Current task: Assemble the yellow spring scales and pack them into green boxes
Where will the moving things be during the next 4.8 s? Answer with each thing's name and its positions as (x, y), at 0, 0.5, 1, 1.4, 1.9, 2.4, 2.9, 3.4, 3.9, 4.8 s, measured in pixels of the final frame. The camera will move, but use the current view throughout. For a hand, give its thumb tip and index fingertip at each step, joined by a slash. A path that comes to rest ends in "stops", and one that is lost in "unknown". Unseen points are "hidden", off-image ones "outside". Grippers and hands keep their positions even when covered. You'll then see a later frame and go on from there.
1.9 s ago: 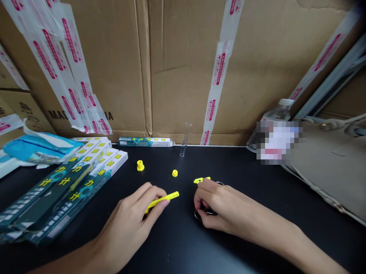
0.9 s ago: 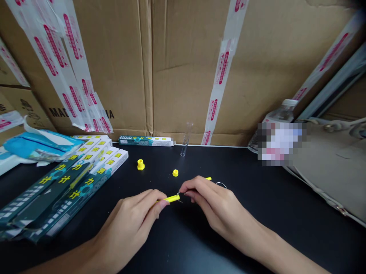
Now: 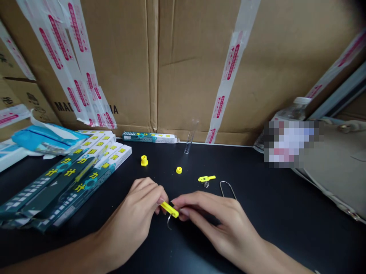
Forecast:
yellow plunger rod with spring: (166, 206) (170, 214) (173, 215) (174, 220) (173, 224) (174, 223) (171, 213) (174, 219) (174, 229) (173, 224)
metal hook: (170, 220) (169, 224) (180, 217) (174, 222) (169, 230) (169, 230) (168, 218) (169, 224) (169, 235) (168, 231)
left hand: (155, 196)/(163, 214) (170, 206)/(170, 220) (174, 204)/(155, 225) (175, 209)/(156, 228) (173, 217)/(157, 234) (171, 213)/(159, 233) (171, 202)/(157, 224) (174, 211)/(156, 229) (175, 221)/(157, 236) (173, 217)/(159, 235)
right hand: (186, 211)/(173, 206) (191, 220)/(183, 221) (189, 221)/(187, 219) (191, 219)/(189, 221) (187, 222)/(188, 225) (187, 221)/(187, 227) (187, 212)/(180, 213) (188, 220)/(188, 222) (188, 227)/(193, 239) (187, 223)/(191, 242)

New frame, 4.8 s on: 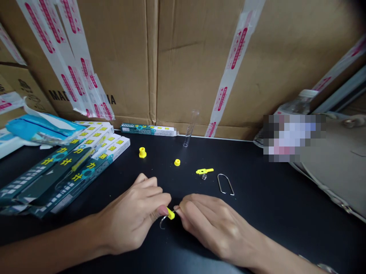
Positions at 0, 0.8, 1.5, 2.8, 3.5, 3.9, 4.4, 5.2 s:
yellow plunger rod with spring: (169, 213) (165, 191) (149, 179) (170, 165) (155, 175) (150, 174) (153, 173) (155, 183)
metal hook: (164, 219) (167, 204) (175, 193) (175, 201) (161, 205) (153, 207) (149, 205) (146, 218)
left hand: (170, 206)/(155, 223) (158, 187)/(161, 203) (150, 180)/(167, 179) (172, 218)/(173, 217) (159, 170)/(167, 180) (155, 162)/(162, 174) (159, 166)/(167, 173) (164, 169)/(173, 180)
right hand: (183, 212)/(186, 230) (169, 215)/(165, 208) (174, 196)/(175, 213) (182, 182)/(172, 195) (164, 204)/(158, 206) (172, 194)/(170, 200) (178, 195)/(177, 212) (215, 159)/(204, 160)

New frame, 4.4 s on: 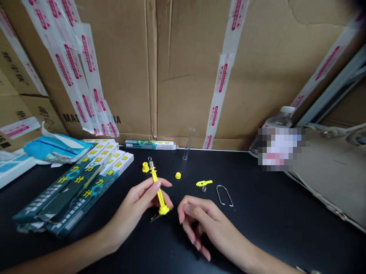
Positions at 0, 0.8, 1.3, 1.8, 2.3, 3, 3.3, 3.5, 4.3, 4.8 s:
yellow plunger rod with spring: (157, 187) (160, 197) (155, 187) (155, 192) (157, 194) (157, 197) (156, 199) (156, 201) (153, 203) (143, 209)
metal hook: (155, 218) (153, 231) (153, 223) (146, 228) (144, 234) (141, 227) (142, 227) (142, 227) (138, 231) (144, 236)
left hand: (163, 181)/(170, 187) (167, 183)/(176, 194) (160, 178)/(167, 181) (161, 180)/(169, 187) (168, 188)/(169, 181) (170, 186)/(167, 175) (168, 183)/(167, 178) (170, 184)/(165, 176) (162, 175)/(162, 182) (160, 176)/(161, 178)
right hand: (180, 207)/(180, 224) (212, 172)/(203, 173) (217, 182)/(199, 179) (207, 183)/(195, 183) (187, 209)/(174, 212) (217, 175)/(202, 177) (218, 178)/(202, 180) (218, 176)/(204, 179) (201, 182)/(196, 179) (207, 183)/(200, 181)

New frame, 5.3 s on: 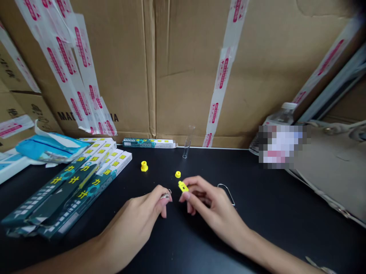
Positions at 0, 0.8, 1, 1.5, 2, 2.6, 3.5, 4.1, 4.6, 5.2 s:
yellow plunger rod with spring: (165, 196) (166, 202) (167, 201) (159, 207) (159, 207) (152, 214) (143, 218) (155, 201) (157, 202) (158, 198)
metal hook: (130, 226) (112, 209) (116, 207) (117, 207) (117, 207) hidden hidden hidden hidden hidden
flat yellow slotted piece: (184, 187) (178, 203) (178, 201) (178, 202) (179, 203) (178, 203) (177, 196) stops
left hand: (164, 196)/(168, 208) (164, 204)/(172, 202) (167, 205)/(176, 190) (168, 202)/(167, 207) (167, 203)/(167, 210) (172, 200)/(169, 200) (173, 192)/(169, 196) (173, 197)/(169, 199) stops
right hand: (185, 192)/(183, 189) (180, 209)/(175, 205) (180, 207)/(175, 203) (180, 210)/(175, 205) (180, 213)/(175, 207) (179, 209)/(175, 206) (176, 200)/(173, 200) (177, 200)/(175, 204) (178, 204)/(170, 199) (177, 202)/(165, 199)

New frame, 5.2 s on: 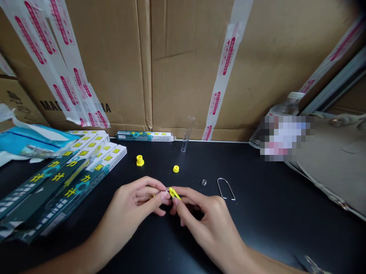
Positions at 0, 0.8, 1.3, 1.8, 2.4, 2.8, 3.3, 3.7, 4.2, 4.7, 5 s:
yellow plunger rod with spring: (154, 196) hidden hidden hidden (164, 195) hidden hidden hidden (171, 200) hidden hidden
left hand: (172, 193)/(167, 194) (172, 192)/(167, 192) (172, 194)/(167, 194) (170, 195)/(166, 197) (171, 196)/(160, 185) (173, 198)/(173, 203) (174, 200)/(173, 206) (174, 197)/(171, 207) (172, 200)/(173, 218) (175, 206)/(179, 219) (178, 207)/(176, 215)
right hand: (175, 200)/(162, 196) (174, 197)/(164, 195) (174, 198)/(163, 196) (174, 200)/(163, 200) (176, 196)/(164, 192) (173, 198)/(167, 189) (170, 204)/(175, 211) (176, 198)/(175, 203) (191, 189)/(183, 195) (186, 193)/(175, 190) (180, 196)/(175, 187)

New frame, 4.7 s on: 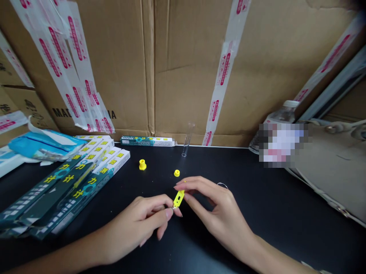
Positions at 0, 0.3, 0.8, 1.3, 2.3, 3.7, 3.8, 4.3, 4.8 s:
yellow plunger rod with spring: hidden hidden hidden hidden hidden (172, 216) (173, 214) (192, 192) (193, 185)
metal hook: hidden hidden hidden hidden hidden (146, 247) (149, 244) (172, 217) (170, 213)
flat yellow slotted piece: (179, 198) (179, 199) (182, 198) (175, 186) (179, 193) (198, 174) (199, 172) (215, 159) (217, 158)
small metal coil spring: (203, 186) (203, 186) (203, 186) (203, 186) (192, 183) hidden hidden hidden hidden
left hand: (176, 207)/(180, 220) (179, 208)/(177, 217) (178, 207)/(174, 219) (171, 196)/(165, 207) (174, 201)/(168, 212) (182, 226)/(181, 193) (182, 227)/(181, 190) (189, 228)/(189, 202) (189, 232)/(189, 207)
right hand: (186, 195)/(176, 192) (181, 198)/(176, 189) (182, 195)/(177, 193) (198, 188)/(198, 182) (187, 189)/(189, 179) (204, 169)/(198, 159) (205, 168)/(200, 157) (219, 157)/(218, 152) (220, 159)/(222, 155)

